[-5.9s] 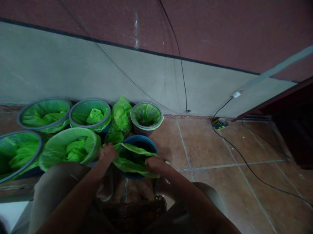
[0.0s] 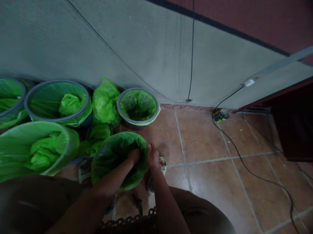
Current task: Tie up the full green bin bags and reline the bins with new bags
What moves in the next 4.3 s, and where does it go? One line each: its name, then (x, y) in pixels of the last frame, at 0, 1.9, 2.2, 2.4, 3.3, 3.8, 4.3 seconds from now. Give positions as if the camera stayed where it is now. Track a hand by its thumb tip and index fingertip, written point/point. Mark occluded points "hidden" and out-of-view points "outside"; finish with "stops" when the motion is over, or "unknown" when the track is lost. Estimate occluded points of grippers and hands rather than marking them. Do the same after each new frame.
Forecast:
blue plastic bin: (120, 161) (123, 163) (123, 163) (127, 157) (126, 156) (129, 157) (130, 158)
green bin bag: (120, 160) (122, 162) (122, 162) (126, 157) (125, 155) (129, 157) (130, 158)
right hand: (150, 146)/(146, 144) (140, 140)/(137, 137) (141, 143)/(140, 139) (148, 150)/(150, 147) (150, 146)/(152, 141) (141, 132)/(139, 130) (142, 137)/(142, 135)

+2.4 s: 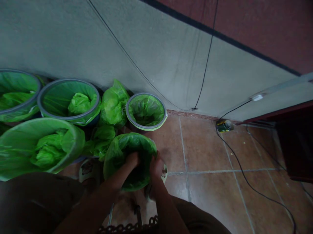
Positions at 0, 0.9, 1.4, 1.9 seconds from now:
left hand: (139, 158)/(140, 158) (146, 154)/(146, 157) (135, 129)/(134, 128) (128, 140)/(127, 137)
right hand: (153, 157)/(154, 153) (154, 153)/(157, 147) (147, 137)/(145, 135) (147, 142)/(147, 140)

